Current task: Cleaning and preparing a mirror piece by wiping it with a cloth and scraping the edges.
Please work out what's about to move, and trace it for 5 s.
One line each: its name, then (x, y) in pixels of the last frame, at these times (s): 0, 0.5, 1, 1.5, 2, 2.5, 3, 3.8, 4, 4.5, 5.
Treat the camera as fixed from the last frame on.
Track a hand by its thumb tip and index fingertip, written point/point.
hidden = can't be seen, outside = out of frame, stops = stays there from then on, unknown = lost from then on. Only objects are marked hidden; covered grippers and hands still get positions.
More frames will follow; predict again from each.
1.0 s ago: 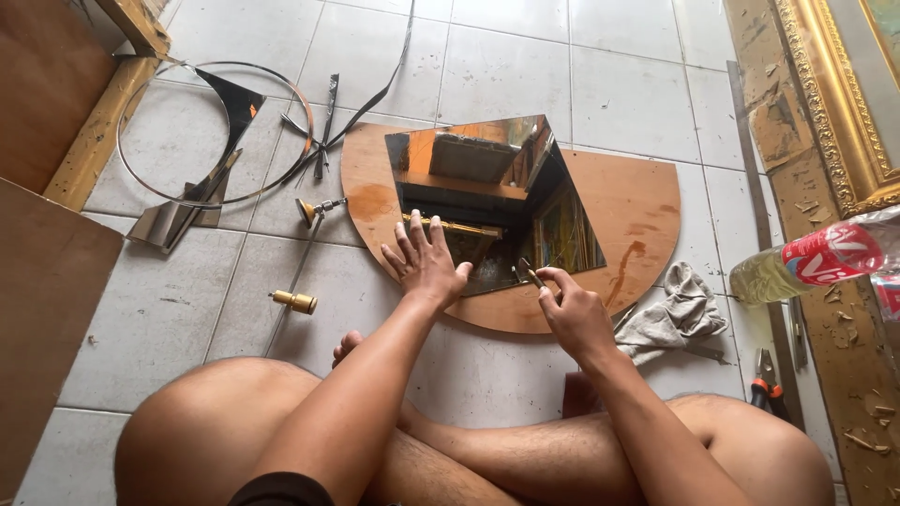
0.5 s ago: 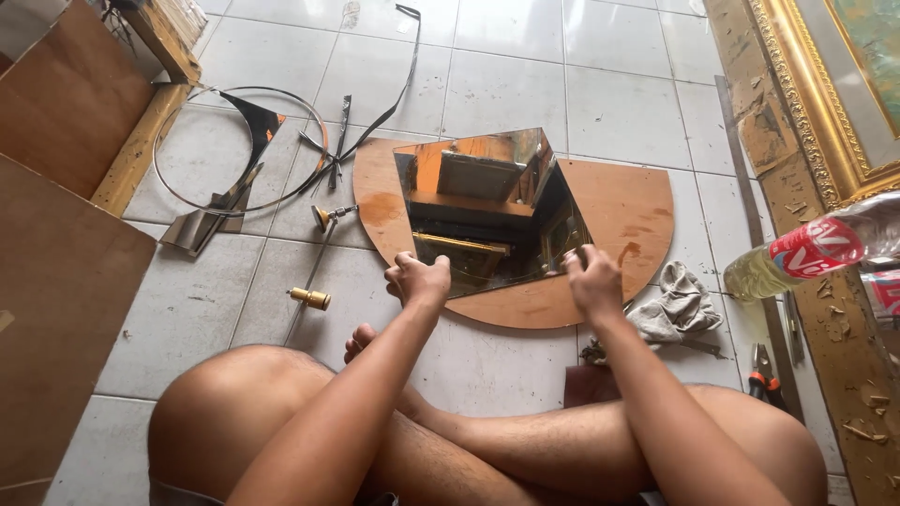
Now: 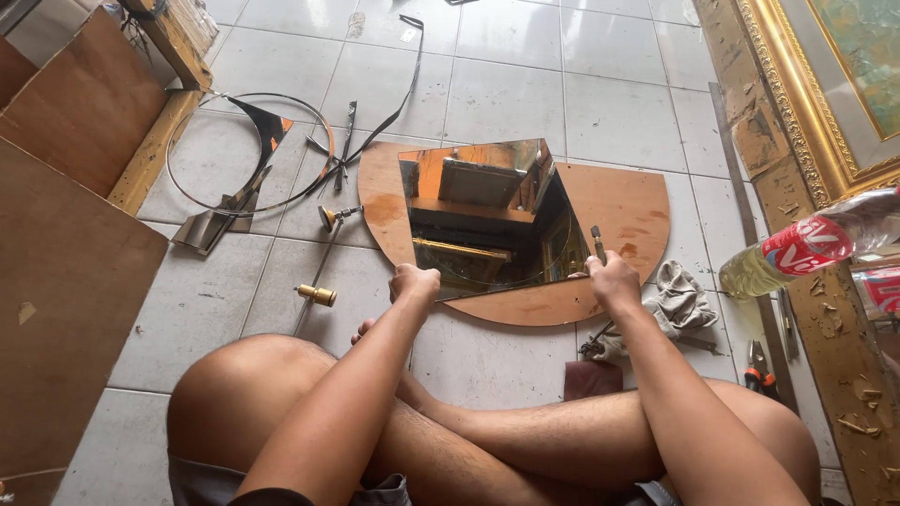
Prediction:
angular mirror piece: (485, 219) (486, 221) (493, 210) (503, 217) (502, 216) (502, 214) (501, 214) (501, 216) (502, 215) (503, 215) (514, 213)
small brass-handled glass cutter: (599, 249) (619, 246) (631, 270) (555, 327) (552, 319) (549, 314) (550, 316) (565, 320) (562, 307) hidden hidden
left hand: (429, 281)/(416, 280) (431, 262)/(412, 278) (440, 246)/(442, 266) (470, 264)/(465, 291) (469, 265)/(464, 290) (468, 261)/(462, 287) (469, 262)/(463, 285) (467, 265)/(462, 290) (467, 266)/(462, 289) (475, 251)/(473, 275) (422, 239)/(428, 258)
right hand: (589, 258)/(593, 261) (604, 252)/(599, 255) (633, 247)/(624, 245) (555, 311)/(547, 317) (563, 310)/(547, 307) (560, 307)/(542, 305) (560, 305)/(540, 303) (550, 303)/(541, 314) (543, 291)/(519, 309) (531, 249)/(535, 261) (555, 247)/(554, 251)

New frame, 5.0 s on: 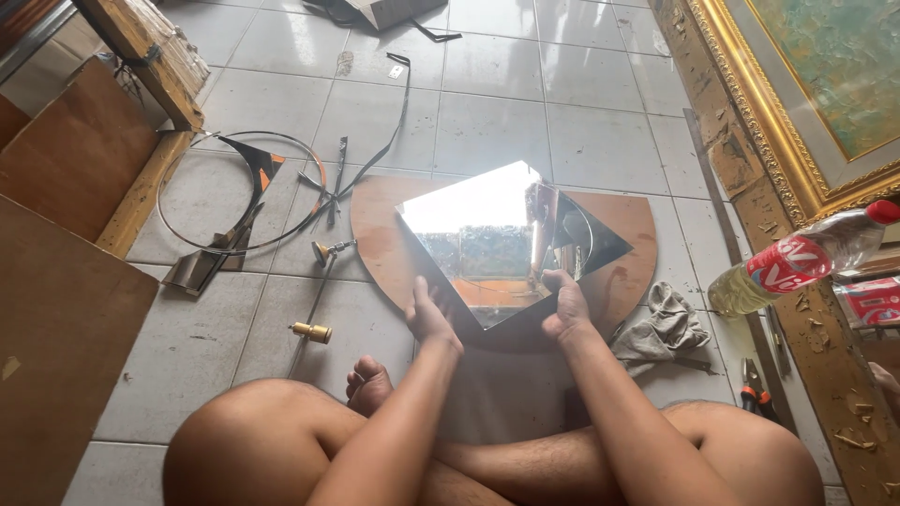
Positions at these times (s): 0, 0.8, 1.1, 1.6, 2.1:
angular mirror piece: (506, 242) (503, 221) (515, 212) (507, 230) (504, 222)
left hand: (418, 272)/(424, 289) (408, 208)/(430, 221) (336, 170)/(349, 189) (428, 179)/(427, 184) (422, 193)/(425, 190)
right hand: (548, 273)/(547, 276) (565, 243)/(563, 245) (580, 229)/(574, 232) (590, 222)/(581, 225) (616, 177)/(576, 200)

